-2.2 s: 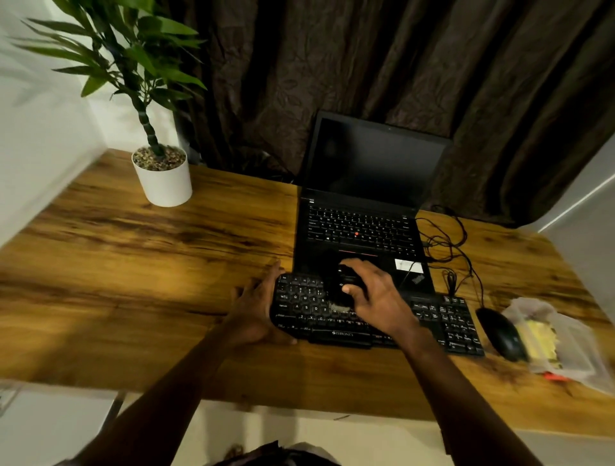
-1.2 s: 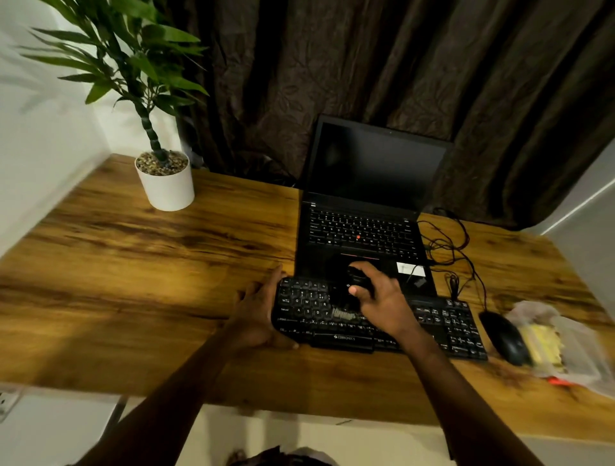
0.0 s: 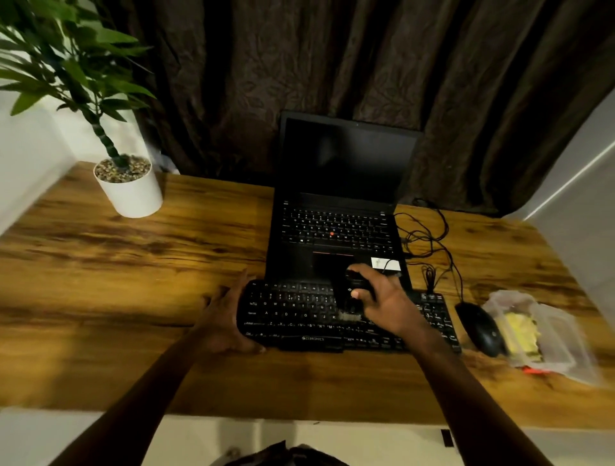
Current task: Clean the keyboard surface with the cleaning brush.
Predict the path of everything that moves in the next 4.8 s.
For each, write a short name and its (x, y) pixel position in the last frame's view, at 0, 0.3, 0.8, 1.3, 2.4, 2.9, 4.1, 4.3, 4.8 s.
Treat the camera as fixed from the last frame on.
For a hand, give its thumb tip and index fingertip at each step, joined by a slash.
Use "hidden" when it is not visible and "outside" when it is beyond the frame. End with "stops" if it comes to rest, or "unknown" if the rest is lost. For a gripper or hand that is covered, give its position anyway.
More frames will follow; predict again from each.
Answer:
black cleaning brush: (353, 292) (352, 295) (375, 296) (383, 297) (376, 299) (380, 286) (351, 283) (355, 275) (347, 275)
right hand: (352, 290)/(346, 266) (354, 292)/(345, 271) (377, 293)/(370, 268) (387, 293)/(377, 269) (380, 296)/(372, 272) (383, 290)/(380, 263) (354, 282)/(347, 258) (359, 277)/(353, 253) (349, 278)/(345, 254)

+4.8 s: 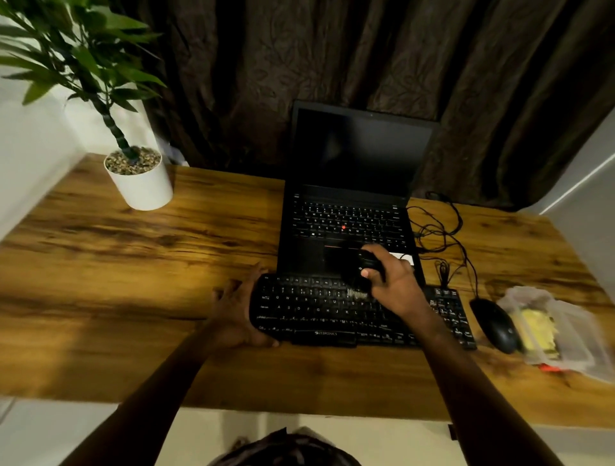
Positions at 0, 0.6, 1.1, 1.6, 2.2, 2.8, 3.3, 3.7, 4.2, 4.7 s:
black cleaning brush: (361, 270) (350, 285) (321, 280) (277, 280) (281, 295) (267, 294) (292, 299) (311, 296) (316, 294) (324, 298)
right hand: (362, 273)/(359, 248) (356, 283)/(352, 261) (327, 280)/(320, 258) (282, 279)/(275, 259) (280, 294)/(268, 271) (269, 292)/(261, 271) (292, 294)/(285, 272) (312, 295)/(302, 270) (321, 292)/(314, 269) (328, 296)/(321, 274)

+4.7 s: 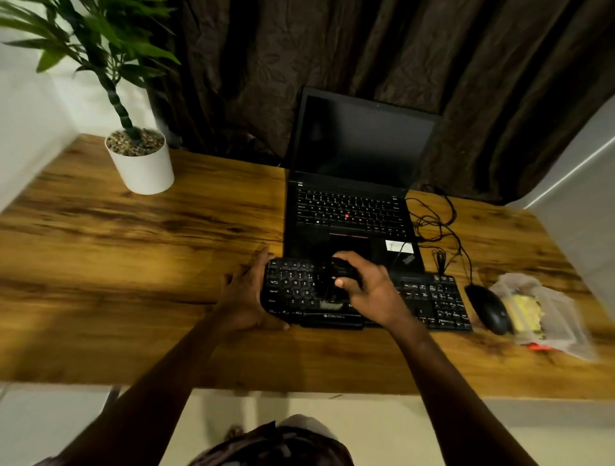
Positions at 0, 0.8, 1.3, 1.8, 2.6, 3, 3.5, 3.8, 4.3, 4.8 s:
black cleaning brush: (334, 282) (372, 286) (383, 286) (398, 288) (410, 291) (381, 282) (384, 268) (370, 284) (395, 291) (418, 299)
right hand: (338, 280)/(332, 258) (377, 284)/(370, 261) (387, 285)/(381, 260) (400, 288)/(394, 263) (413, 288)/(409, 265) (379, 281)/(376, 255) (391, 270)/(389, 243) (377, 283)/(371, 261) (402, 289)/(402, 264) (424, 298)/(428, 275)

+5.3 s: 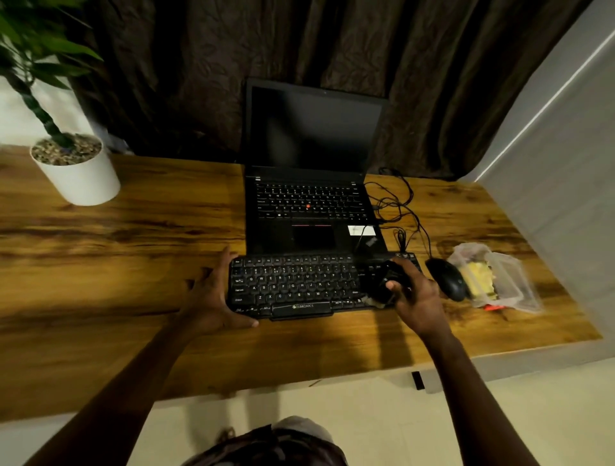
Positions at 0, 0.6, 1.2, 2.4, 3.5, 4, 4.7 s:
black cleaning brush: (383, 283) (363, 281) (337, 284) (328, 281) (285, 287) (265, 289) (251, 274)
right hand: (390, 283)/(390, 258) (367, 280)/(364, 259) (342, 281)/(339, 259) (333, 280)/(325, 257) (289, 284)/(281, 259) (270, 285)/(262, 260) (258, 270)/(251, 246)

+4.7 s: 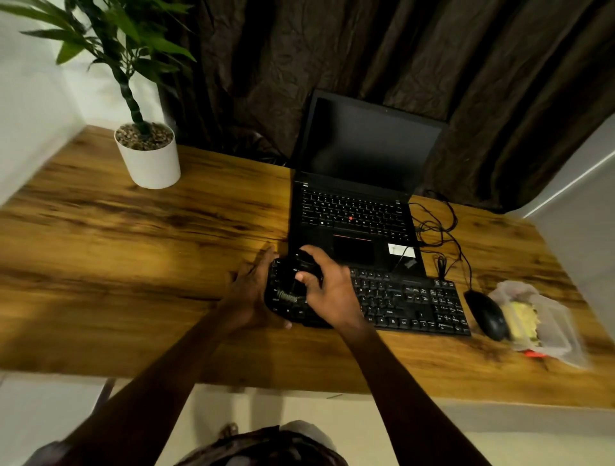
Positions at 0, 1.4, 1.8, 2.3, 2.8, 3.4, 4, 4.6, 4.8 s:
black cleaning brush: (294, 277) (342, 284) (388, 280) (398, 281) (409, 293) (427, 307) (470, 312) (463, 312) (439, 309)
left hand: (293, 329)/(270, 242) (294, 330)/(274, 246) (294, 331)/(276, 249) (378, 320)/(346, 286) (380, 330)/(369, 307) stops
right hand: (301, 274)/(298, 250) (350, 282)/(348, 259) (389, 280)/(390, 255) (400, 281)/(400, 256) (414, 291)/(411, 268) (426, 307)/(423, 278) (474, 310)/(468, 289) (460, 310)/(460, 283) (447, 308)/(443, 284)

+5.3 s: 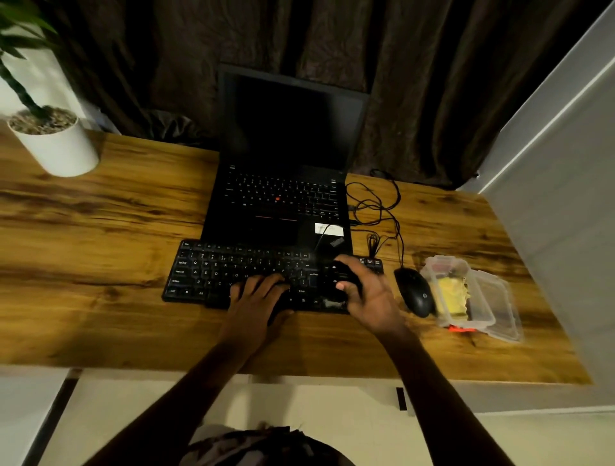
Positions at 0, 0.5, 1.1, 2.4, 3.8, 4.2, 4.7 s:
black cleaning brush: (337, 283) (342, 283) (381, 288) (362, 280) (393, 278) (399, 278) (390, 270)
right hand: (341, 285)/(334, 257) (349, 282)/(344, 257) (384, 289)/(380, 263) (367, 281)/(361, 253) (397, 278)/(394, 259) (404, 280)/(401, 259) (394, 270)/(388, 250)

